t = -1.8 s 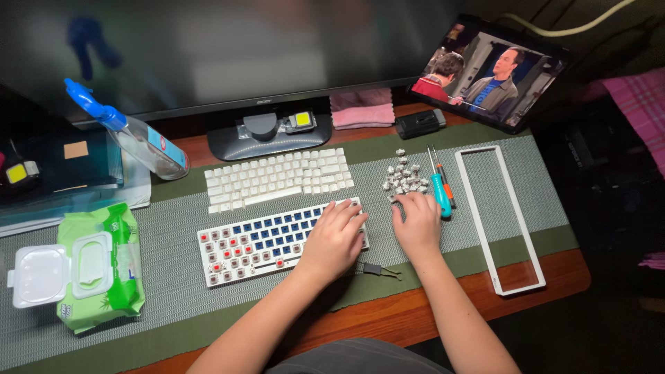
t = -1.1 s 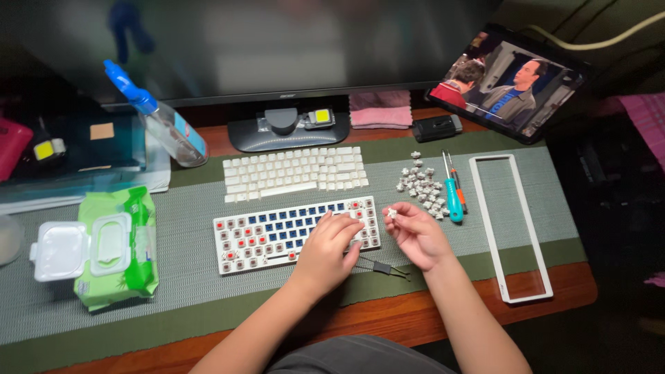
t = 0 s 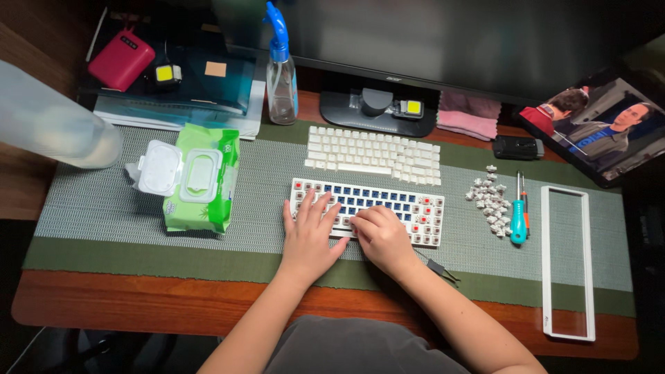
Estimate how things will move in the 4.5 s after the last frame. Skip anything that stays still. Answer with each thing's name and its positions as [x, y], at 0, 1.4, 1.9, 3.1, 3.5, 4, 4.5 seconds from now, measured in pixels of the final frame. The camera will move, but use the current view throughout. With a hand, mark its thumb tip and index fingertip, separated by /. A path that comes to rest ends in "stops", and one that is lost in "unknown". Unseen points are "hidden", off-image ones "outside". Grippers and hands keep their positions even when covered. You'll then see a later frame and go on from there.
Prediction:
small white keyboard switch: hidden hidden hidden hidden [441, 223] [413, 232] [383, 229]
left hand: [345, 240]/[337, 206] [346, 237]/[337, 206] [346, 239]/[337, 206] [430, 233]/[438, 205] [434, 240]/[443, 217] [414, 238]/[416, 226] [353, 236]/[340, 204]
right hand: [357, 228]/[353, 219] [359, 226]/[358, 219] [359, 228]/[359, 222] [468, 204]/[472, 200] [450, 226]/[452, 221] [416, 236]/[405, 227] [383, 232]/[385, 228]

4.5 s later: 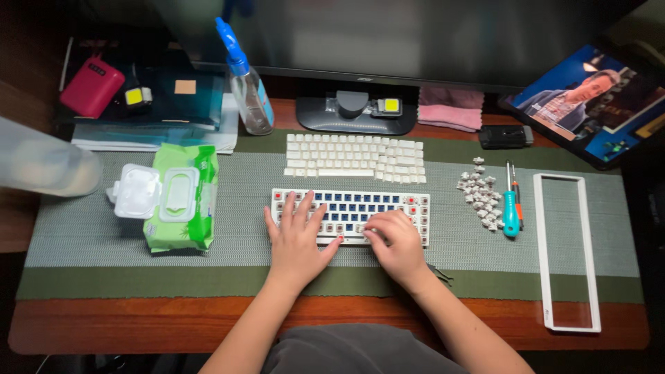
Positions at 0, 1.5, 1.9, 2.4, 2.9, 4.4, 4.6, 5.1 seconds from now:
wire keycap puller with black grip: [434, 271] [434, 271] [430, 264] [481, 247] stops
small white keyboard switch: hidden hidden hidden hidden [493, 213] [398, 223] hidden hidden
left hand: [339, 239]/[322, 208] [316, 229]/[313, 204] [330, 230]/[330, 211] [395, 236]/[401, 218] [440, 238]/[449, 221] [379, 241]/[374, 215] stops
right hand: [368, 233]/[370, 229] [426, 222]/[423, 219] [431, 269]/[429, 258] [475, 250]/[476, 242] [487, 222]/[495, 213] [402, 226]/[400, 218] stops

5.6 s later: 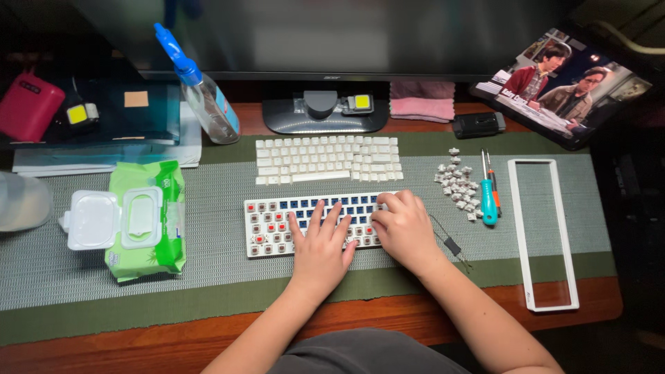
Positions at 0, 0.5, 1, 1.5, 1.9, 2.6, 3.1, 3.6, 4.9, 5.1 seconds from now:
small white keyboard switch: hidden hidden [463, 214] [417, 233] [374, 250] [365, 221] hidden hidden hidden hidden
small white keyboard switch: hidden hidden hidden hidden hidden hidden hidden hidden [440, 227] [419, 232]
left hand: [354, 244]/[347, 218] [392, 241]/[398, 219] [407, 241]/[411, 219] [408, 249]/[425, 233] [376, 257]/[375, 243] [355, 244]/[343, 211] [354, 244]/[343, 213] [355, 243]/[343, 213] [414, 244]/[422, 220] [398, 243]/[406, 219]
right hand: [374, 224]/[374, 218] [450, 219]/[454, 208] [462, 219]/[466, 215] [413, 246]/[409, 236] [381, 255]/[375, 245] [367, 225]/[368, 219] [364, 224]/[363, 217] [363, 224]/[362, 217] [446, 231]/[440, 219] [429, 237]/[416, 226]

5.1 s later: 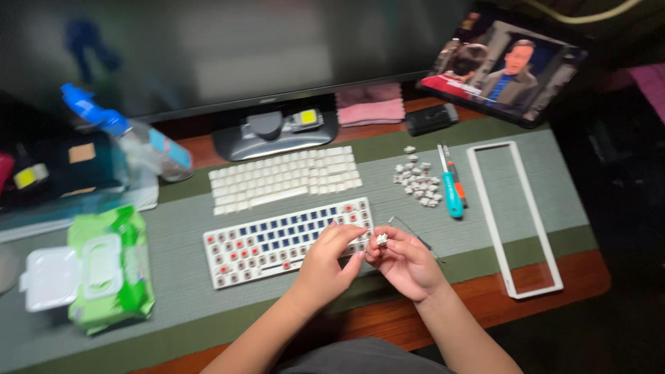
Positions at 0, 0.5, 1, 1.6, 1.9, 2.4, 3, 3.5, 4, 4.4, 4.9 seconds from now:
small white keyboard switch: [381, 240] [327, 259] [328, 248] hidden hidden hidden hidden hidden hidden hidden hidden
small white keyboard switch: hidden hidden hidden hidden hidden hidden hidden [412, 204] [388, 218] [360, 243] [329, 261]
left hand: [360, 256]/[362, 231] [325, 268]/[323, 254] [312, 270]/[302, 244] [312, 264]/[297, 235] [312, 265]/[296, 236] [318, 262]/[304, 233] [360, 246]/[358, 220] [352, 246]/[351, 221] [332, 248]/[327, 225] [343, 269]/[337, 245] [323, 269]/[318, 258]
right hand: [391, 244]/[378, 234] [339, 263]/[334, 254] [331, 253]/[330, 245] [319, 242]/[318, 236] [317, 241]/[318, 237] [327, 239]/[324, 228] [415, 215]/[423, 200] [412, 209]/[415, 199] [383, 223]/[385, 205] [370, 239]/[363, 228] [339, 256]/[331, 249]

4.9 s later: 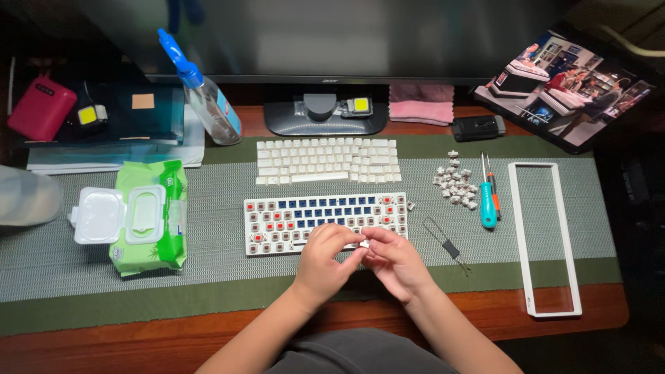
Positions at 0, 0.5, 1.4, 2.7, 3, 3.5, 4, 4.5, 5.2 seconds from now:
small white keyboard switch: [410, 206] [410, 206] [410, 206] [413, 203] [395, 217] [375, 225] [337, 245] [344, 227] hidden
left hand: [362, 250]/[359, 239] [332, 249]/[326, 229] [334, 245]/[333, 229] [329, 245]/[330, 229] [328, 244]/[328, 228] [327, 246]/[327, 228] [334, 253]/[330, 243] [328, 247]/[310, 218] [328, 248]/[309, 215]
right hand: [374, 242]/[365, 234] [356, 240]/[357, 232] [345, 227]/[345, 222] [413, 208]/[412, 198] [403, 220]/[398, 211] [383, 227]/[383, 223] [348, 248]/[343, 239] [349, 228]/[348, 222] [332, 226]/[332, 223]

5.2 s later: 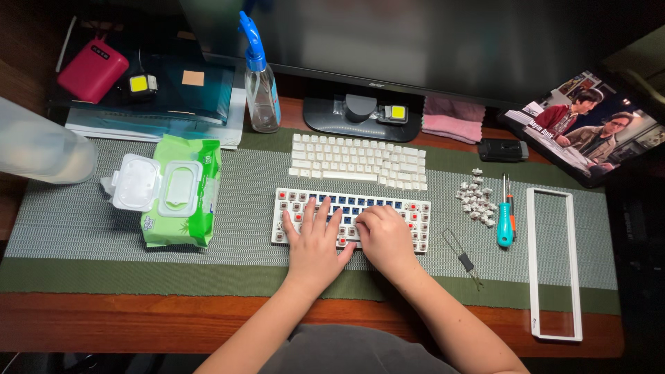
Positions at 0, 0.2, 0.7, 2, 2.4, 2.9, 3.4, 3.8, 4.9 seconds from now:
small white keyboard switch: hidden hidden hidden [419, 242] [387, 240] [378, 246] [353, 223] hidden hidden
left hand: [352, 246]/[337, 212] [352, 246]/[337, 211] [351, 245]/[338, 214] [408, 254]/[417, 232] [390, 247]/[388, 232] [379, 253]/[378, 243] [339, 245]/[320, 203] [338, 246]/[319, 204] [341, 241]/[330, 208]
right hand: [359, 224]/[360, 222] [359, 224]/[359, 221] [366, 229]/[364, 221] [423, 243]/[424, 242] [398, 247]/[395, 239] [385, 251]/[387, 242] [354, 227]/[357, 221] [351, 225]/[352, 220] [374, 235]/[377, 225]

